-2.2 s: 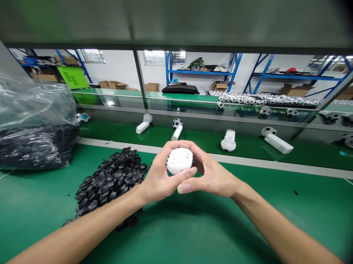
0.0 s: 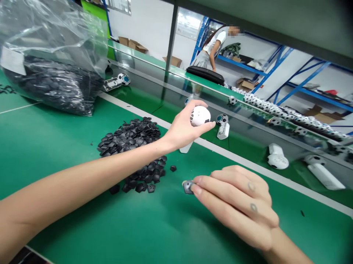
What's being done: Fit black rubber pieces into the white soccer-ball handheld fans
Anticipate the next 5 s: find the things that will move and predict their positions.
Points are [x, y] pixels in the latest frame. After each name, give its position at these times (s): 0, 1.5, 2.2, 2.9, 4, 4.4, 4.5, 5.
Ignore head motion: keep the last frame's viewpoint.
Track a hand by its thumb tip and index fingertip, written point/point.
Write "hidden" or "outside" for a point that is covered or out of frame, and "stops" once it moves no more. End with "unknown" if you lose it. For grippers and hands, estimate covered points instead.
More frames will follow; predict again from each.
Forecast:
white soccer-ball handheld fan: [195, 123] [205, 166] [210, 171] [198, 134] [203, 140] [212, 142] [213, 143] [216, 152]
black pentagonal rubber piece: [188, 187] [220, 140] [220, 145] hidden hidden hidden hidden hidden
black pentagonal rubber piece: hidden hidden hidden hidden [228, 139] [231, 146] [230, 148] hidden
left hand: [218, 124]/[208, 111] [227, 133]/[214, 134] [237, 131]/[223, 134] [221, 119]/[209, 119] [214, 115]/[210, 131] [218, 132]/[219, 138] [220, 136]/[221, 141] [225, 156]/[230, 158]
right hand: [198, 190]/[192, 199] [209, 145]/[213, 150] [211, 144]/[232, 147] [153, 194]/[159, 191] [221, 145]/[223, 145] [231, 156]/[225, 149] [229, 158]/[225, 153] [230, 173]/[224, 162]

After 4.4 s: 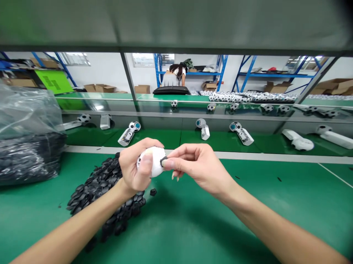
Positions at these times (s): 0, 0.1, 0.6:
white soccer-ball handheld fan: [154, 161] [155, 162] [153, 170]
left hand: [152, 153]/[164, 154] [155, 156]/[165, 156] [161, 171]/[168, 170]
right hand: [155, 171]/[165, 163] [155, 173]/[167, 166] [155, 186]/[174, 172]

